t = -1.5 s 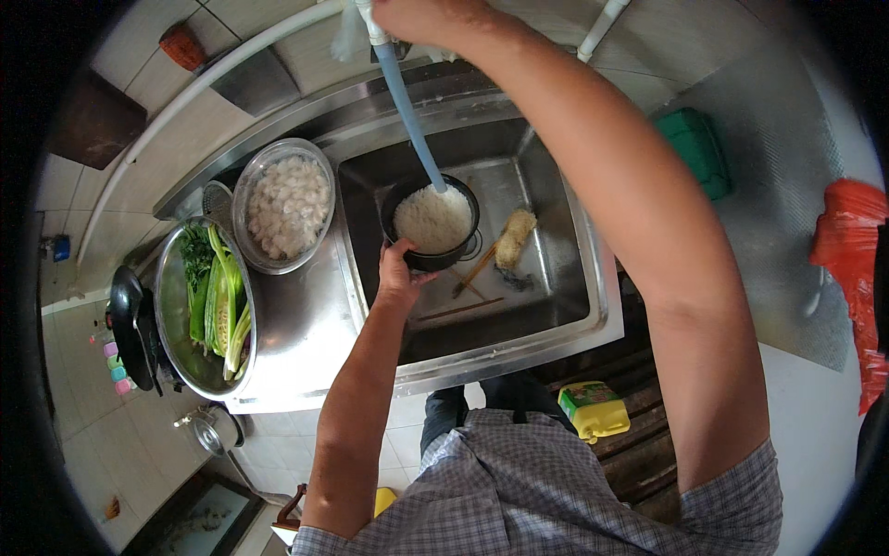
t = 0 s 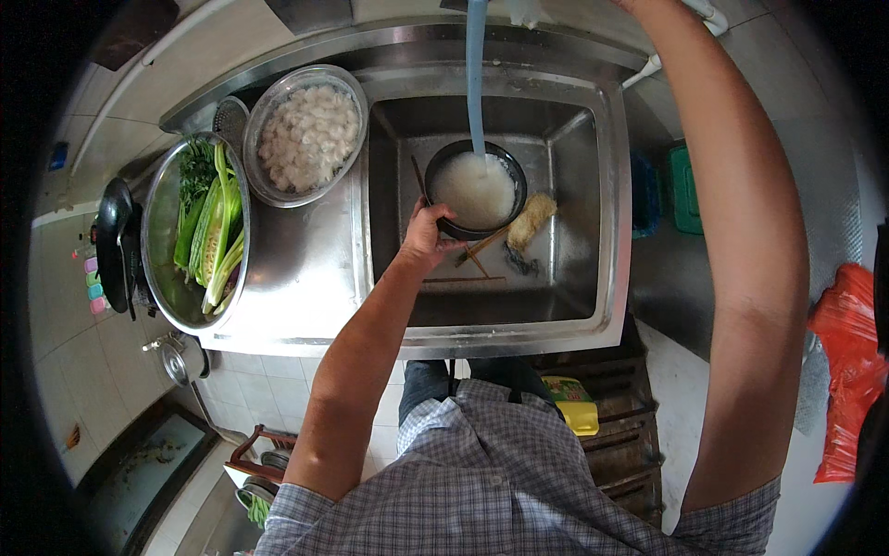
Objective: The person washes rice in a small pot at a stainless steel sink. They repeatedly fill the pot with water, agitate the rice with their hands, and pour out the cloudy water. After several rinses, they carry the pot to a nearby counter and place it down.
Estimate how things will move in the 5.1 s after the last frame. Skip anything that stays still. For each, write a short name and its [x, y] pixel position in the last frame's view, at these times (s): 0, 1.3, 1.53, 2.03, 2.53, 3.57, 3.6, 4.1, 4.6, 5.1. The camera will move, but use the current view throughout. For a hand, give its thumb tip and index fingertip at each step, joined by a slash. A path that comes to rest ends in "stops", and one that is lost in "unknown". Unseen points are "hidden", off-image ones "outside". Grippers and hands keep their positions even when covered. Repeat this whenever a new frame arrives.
small black rice pot: [475, 189] [481, 214] [475, 241] [458, 258] [448, 257] [452, 263] [453, 263] [448, 257] [447, 265] [454, 266]
left hand: [450, 210]/[444, 193] [451, 237]/[442, 206] [444, 264]/[440, 235] [430, 287]/[413, 253] [423, 287]/[399, 249] [419, 293]/[406, 250] [419, 292]/[407, 250] [421, 292]/[402, 255] [415, 293]/[398, 251] [418, 296]/[406, 253]
right hand: outside [458, 91]/[484, 100] [462, 251]/[457, 237] [441, 262]/[459, 251] [425, 250]/[418, 258] [455, 284]/[444, 262] [457, 282]/[446, 259] [444, 267]/[454, 245] [438, 293]/[432, 283] [459, 284]/[450, 275]

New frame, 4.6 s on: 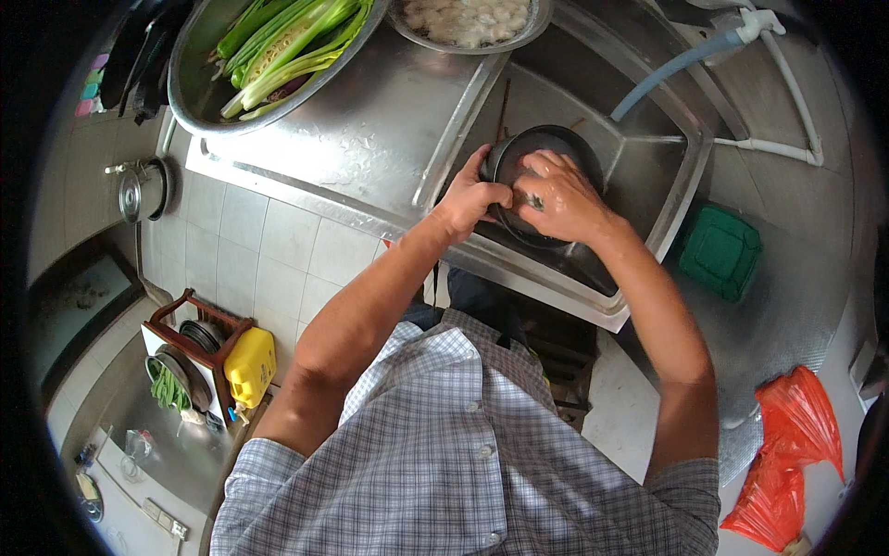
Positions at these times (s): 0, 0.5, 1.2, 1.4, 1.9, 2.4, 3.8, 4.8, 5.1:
small black rice pot: [545, 186] [549, 191] [549, 183] [550, 183] [552, 188] [547, 186] [535, 190] [530, 188] [522, 186]
left hand: [509, 195]/[489, 150] [509, 199]/[498, 156] [514, 199]/[494, 155] [513, 200]/[493, 154] [512, 200]/[499, 152] [507, 196]/[492, 150] [496, 197]/[495, 154] [491, 190]/[495, 158] [484, 187]/[476, 148]
right hand: [525, 206]/[523, 195] [537, 210]/[528, 197] [525, 189]/[534, 181] [514, 185]/[528, 185] [535, 193]/[548, 172] [513, 201]/[515, 181] [536, 221]/[538, 213] [540, 196]/[541, 189] [639, 167]/[612, 162]

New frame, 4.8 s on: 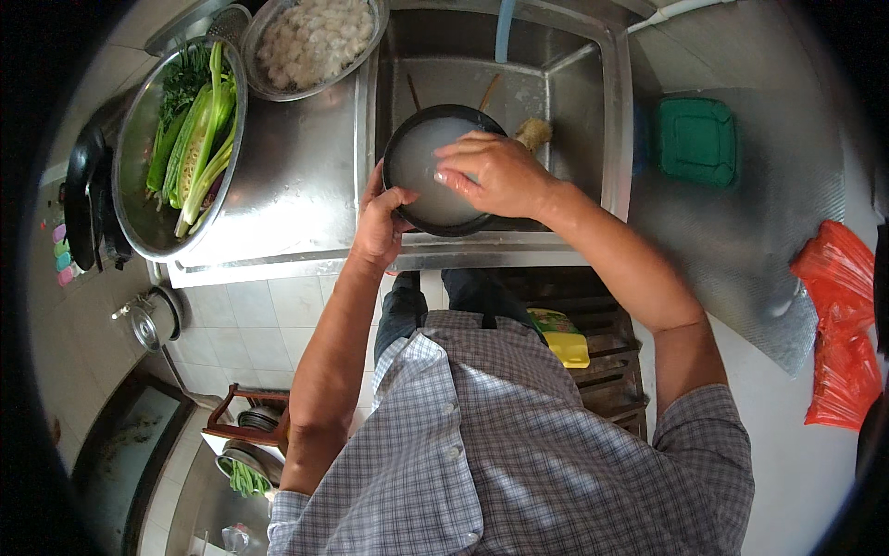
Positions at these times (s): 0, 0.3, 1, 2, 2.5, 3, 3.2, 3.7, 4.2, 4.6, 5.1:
small black rice pot: [446, 170] [439, 172] [423, 175] [420, 176] [416, 176] [415, 179] [414, 179] [410, 178] stops
left hand: [406, 191]/[404, 158] [398, 192]/[385, 159] [392, 191]/[358, 168] [397, 186]/[355, 164] [396, 184]/[354, 165] [397, 184]/[356, 165] [397, 184]/[355, 166] [398, 181]/[347, 164] [397, 181]/[345, 161] [401, 179]/[346, 160] [402, 180]/[337, 155]
right hand: [447, 174]/[449, 166] [535, 95]/[505, 104] [517, 115]/[492, 116] [513, 125]/[489, 120] [511, 127]/[487, 121] [503, 133]/[482, 127] [501, 133]/[481, 128] [496, 136]/[475, 132] stops

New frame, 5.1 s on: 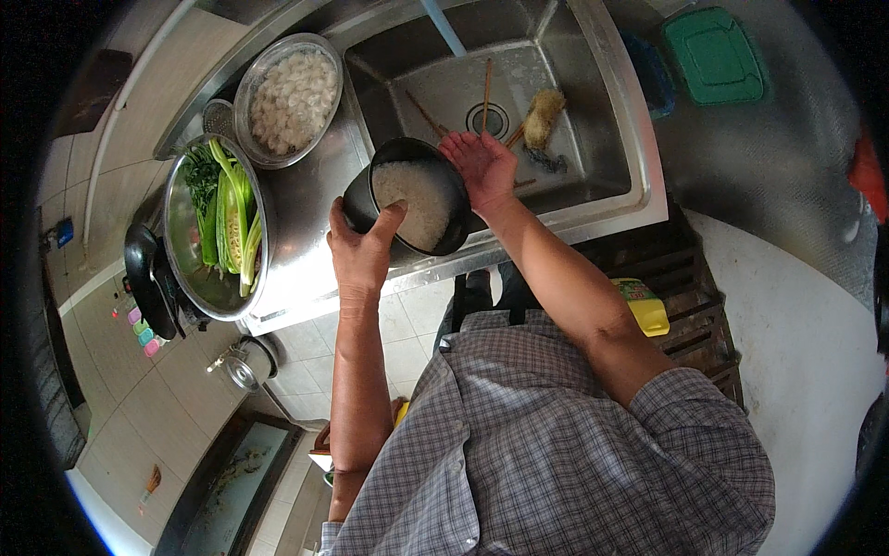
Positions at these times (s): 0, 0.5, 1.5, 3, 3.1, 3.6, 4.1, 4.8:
left hand: [398, 206]/[347, 198] [397, 207]/[341, 198] [398, 206]/[338, 197] [399, 204]/[327, 199] stops

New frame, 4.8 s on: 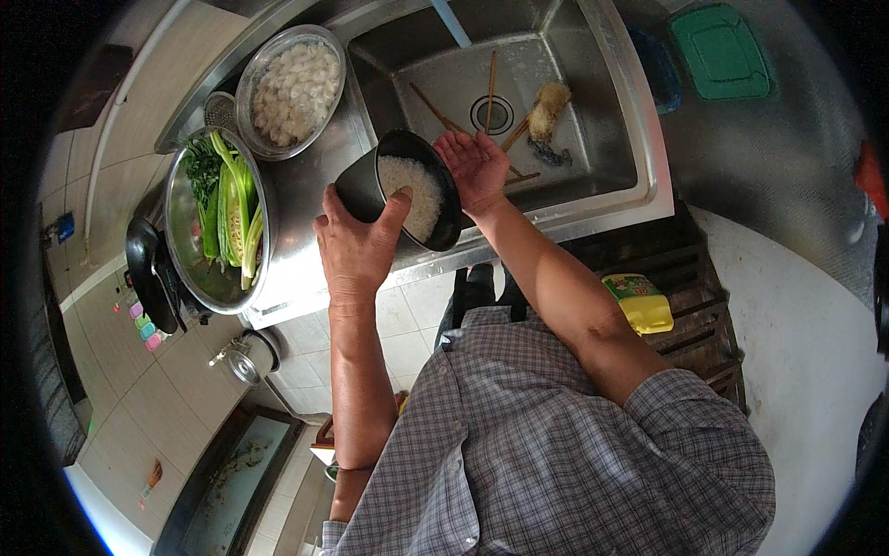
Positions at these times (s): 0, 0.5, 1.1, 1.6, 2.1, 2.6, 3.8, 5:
small black rice pot: [406, 187] [409, 185] [455, 126] [457, 81] [454, 76] [471, 68] [487, 78] [479, 87]
right hand: [484, 131]/[462, 136] [490, 120]/[470, 125] outside unknown

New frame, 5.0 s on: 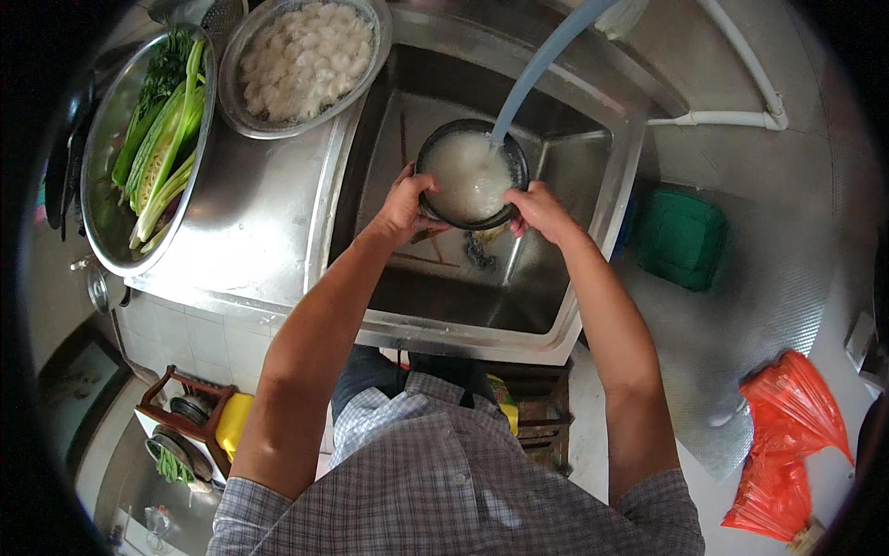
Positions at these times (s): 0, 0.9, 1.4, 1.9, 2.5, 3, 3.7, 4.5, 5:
small black rice pot: [472, 175] [462, 179] [439, 221] [426, 243] [393, 260] [382, 264] [374, 270] [381, 266] [376, 262]
left hand: [437, 183]/[437, 163] [424, 190]/[414, 163] [400, 238]/[395, 203] [381, 269]/[391, 232] [328, 259]/[370, 247] [310, 269]/[363, 253] [300, 280]/[344, 250] [304, 271]/[352, 251] [305, 271]/[344, 245]
right hand: [503, 196]/[513, 202] outside [503, 233]/[507, 241] [453, 279]/[453, 285] [441, 292]/[448, 291] [413, 335]/[398, 319] [360, 288]/[353, 268] [349, 303]/[337, 288] [391, 288]/[390, 264]

